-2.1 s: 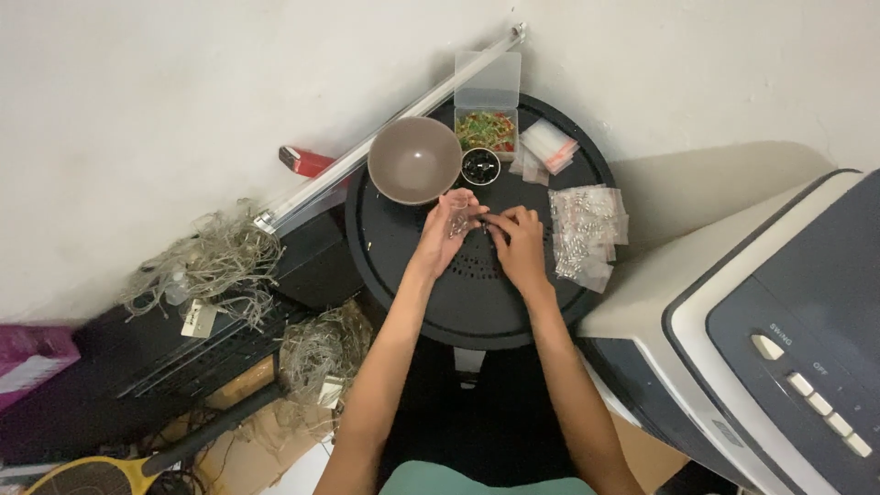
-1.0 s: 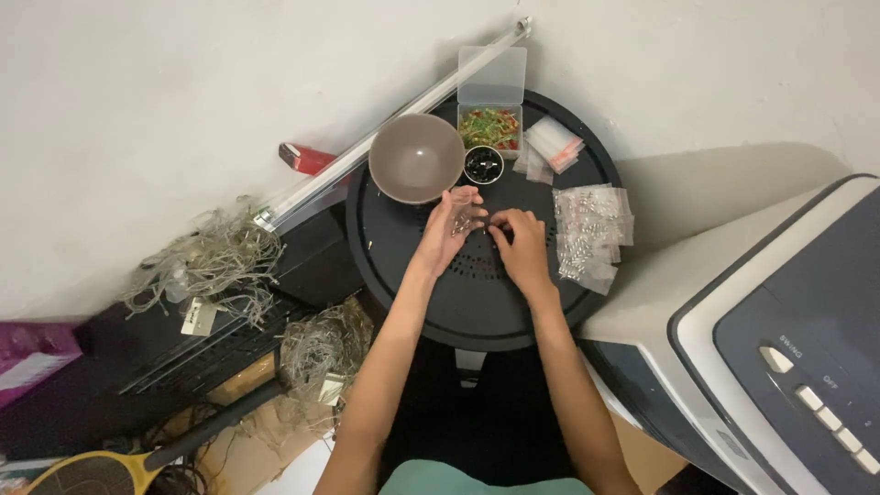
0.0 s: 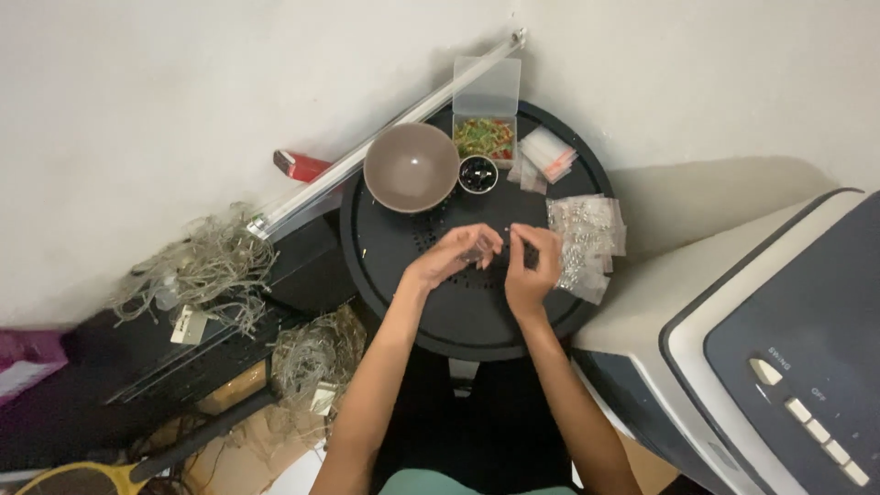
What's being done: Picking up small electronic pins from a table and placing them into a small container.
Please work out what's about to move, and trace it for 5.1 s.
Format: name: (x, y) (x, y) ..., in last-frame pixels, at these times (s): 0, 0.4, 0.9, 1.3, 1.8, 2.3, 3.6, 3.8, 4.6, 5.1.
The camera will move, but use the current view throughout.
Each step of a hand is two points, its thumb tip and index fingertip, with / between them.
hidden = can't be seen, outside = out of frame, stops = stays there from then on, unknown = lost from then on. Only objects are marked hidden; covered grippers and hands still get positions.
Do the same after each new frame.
small clear zip bag of pins: (472, 253) (479, 256) (457, 234) (460, 233) (461, 240) (480, 247) (471, 233) (487, 218) (501, 216) (499, 213)
left hand: (476, 230)/(501, 245) (482, 231)/(505, 248) (429, 201)/(476, 210) (435, 205)/(476, 204) (456, 209)/(484, 213) (486, 225)/(502, 225) (447, 207)/(485, 203) (464, 210)/(485, 199) (497, 232)/(497, 218) (494, 230)/(495, 225)
right hand: (513, 230)/(515, 228) (508, 231)/(507, 227) (491, 228)/(489, 226) (480, 243)/(486, 239) (500, 226)/(500, 228) (512, 227)/(521, 226) (468, 242)/(472, 239) (488, 230)/(489, 229) (506, 225)/(506, 223) (503, 224)/(502, 219)

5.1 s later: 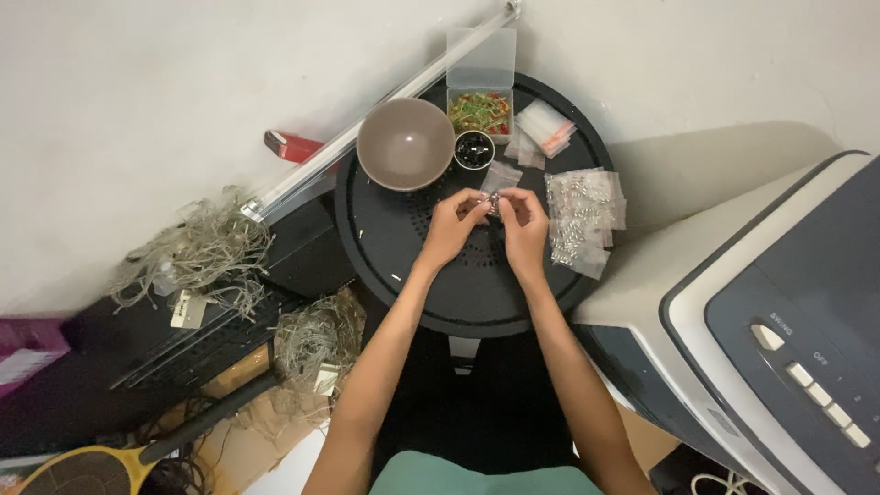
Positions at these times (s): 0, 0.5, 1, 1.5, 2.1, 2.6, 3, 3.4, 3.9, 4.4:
right hand: (502, 197)/(501, 191) (491, 202)/(501, 192) (485, 204)/(500, 196) (493, 201)/(504, 192) (485, 205)/(497, 195) (489, 205)/(497, 194) (487, 206)/(495, 197) (482, 211)/(496, 198) (489, 207)/(495, 200) (490, 205)/(496, 196)

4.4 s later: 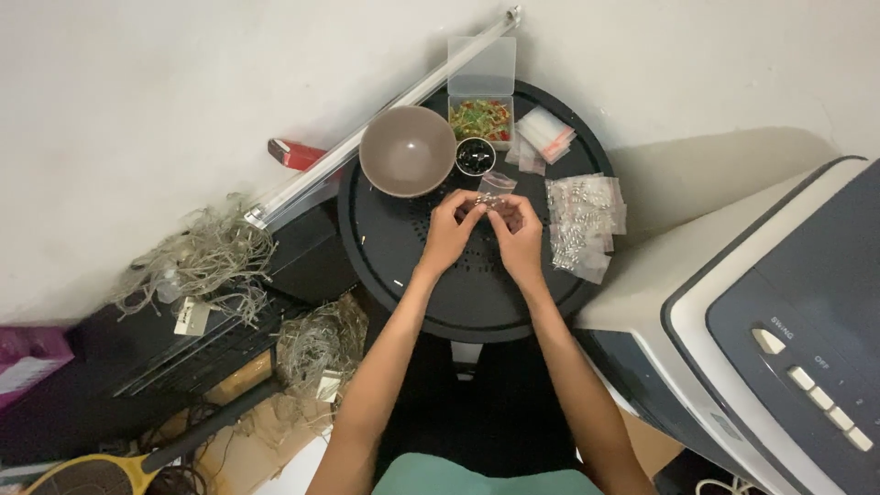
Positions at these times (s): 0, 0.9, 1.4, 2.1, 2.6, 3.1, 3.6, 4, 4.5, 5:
small clear zip bag of pins: (494, 191) (495, 204) (489, 214) (489, 216) (489, 218) (489, 222) (579, 206) (588, 209) hidden hidden
left hand: (486, 204)/(489, 195) (488, 204)/(490, 201) (484, 202)/(489, 204) (487, 205)/(488, 205) (492, 208)/(493, 208) (490, 208)/(489, 207) (564, 207)/(559, 195) (569, 208)/(571, 193) (377, 228)/(380, 224) (358, 236)/(351, 244)
right hand: (490, 209)/(496, 200) (495, 204)/(495, 202) (493, 203)/(492, 203) (494, 204)/(495, 204) (489, 208)/(491, 208) (495, 205)/(490, 208) (605, 213)/(608, 209) (602, 209)/(619, 197) (451, 233)/(446, 225) (391, 294)/(392, 288)

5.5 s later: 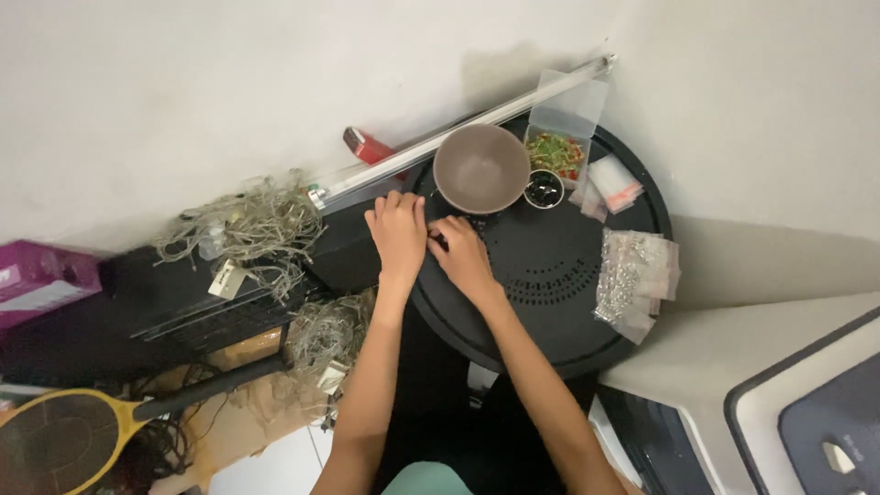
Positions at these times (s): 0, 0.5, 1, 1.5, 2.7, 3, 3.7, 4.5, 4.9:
small metal-rimmed cup of black pins: (543, 190) (543, 190) (543, 190) (543, 190) (520, 230) (482, 247) (476, 251) stops
left hand: (424, 200)/(416, 209) (463, 185)/(432, 166) (547, 135)/(541, 130) (528, 132)/(527, 130) (520, 207)/(525, 206) (476, 228)/(478, 228) (471, 237)/(468, 230) (452, 235)/(459, 230) (451, 231)/(460, 228)
right hand: (429, 240)/(429, 235) (586, 206)/(588, 203) (584, 181)/(585, 179) (587, 179)/(588, 178) (498, 240)/(535, 214) (476, 256)/(492, 229) (488, 255)/(482, 238) stops

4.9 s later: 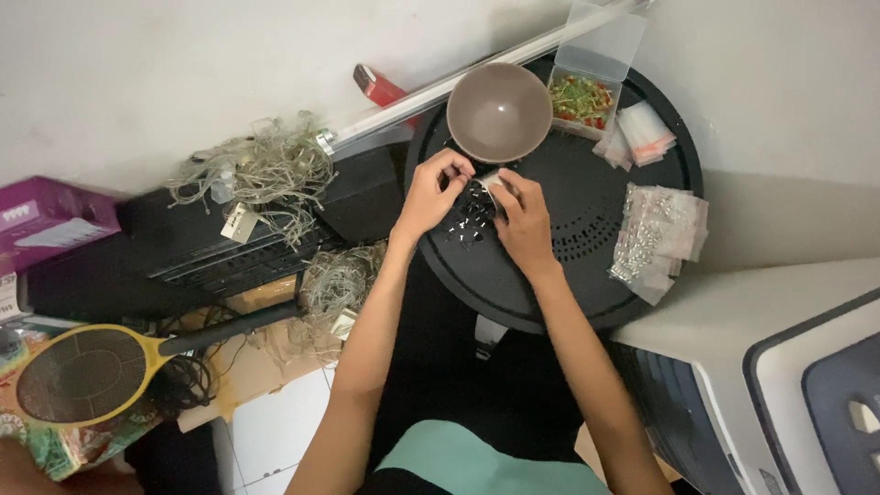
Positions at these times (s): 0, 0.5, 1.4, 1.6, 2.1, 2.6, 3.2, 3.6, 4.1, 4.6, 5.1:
small metal-rimmed cup of black pins: (484, 195) (486, 194) (493, 197) (510, 191) (583, 158) (573, 153) stops
left hand: (465, 176)/(474, 173) (469, 179)/(475, 175) (476, 177)/(475, 183) (477, 173)/(478, 182) (556, 187)/(569, 155) (552, 194)/(569, 165) (473, 242)/(476, 204) (456, 212)/(457, 204) (470, 218)/(472, 211) (466, 219)/(466, 214) (479, 211)/(479, 205)
right hand: (507, 200)/(491, 185) (506, 199)/(496, 183) (476, 215)/(506, 174) (492, 208)/(529, 169) (551, 162)/(609, 149) (549, 163)/(599, 148) (500, 215)/(496, 204) (480, 225)/(481, 210) (479, 223)/(482, 211) (485, 221)/(485, 215) (498, 216)/(499, 213)

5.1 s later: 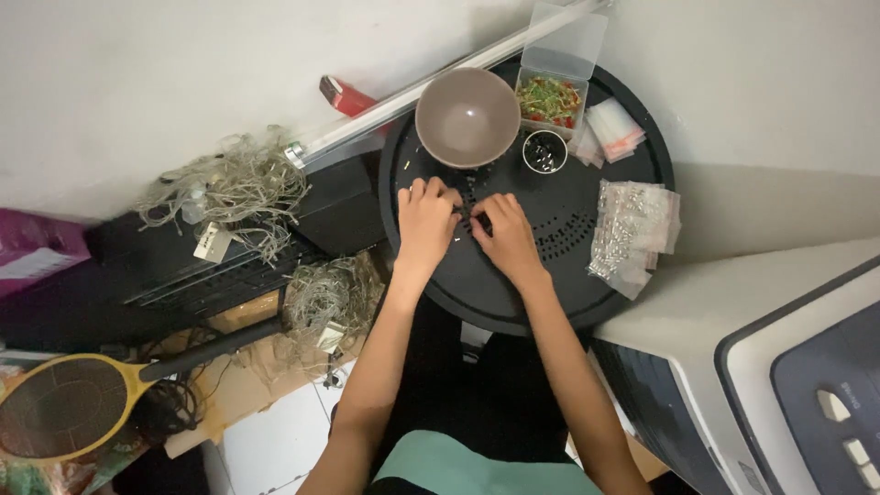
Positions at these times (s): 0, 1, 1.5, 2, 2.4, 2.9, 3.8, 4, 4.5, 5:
left hand: (455, 217)/(454, 210) (430, 216)/(428, 210) (467, 208)/(461, 203) (527, 204)/(518, 205) (528, 210)/(524, 205) (523, 202)/(517, 203) (526, 204)/(518, 206) (526, 206)/(517, 207) (480, 201)/(475, 205) (432, 196)/(432, 196)
right hand: (474, 220)/(474, 217) (457, 223)/(455, 216) (484, 210)/(482, 205) (541, 209)/(545, 206) (541, 212)/(544, 205) (545, 212)/(542, 206) (540, 213)/(543, 209) (539, 213)/(542, 207) (474, 234)/(478, 223) (444, 249)/(441, 231)

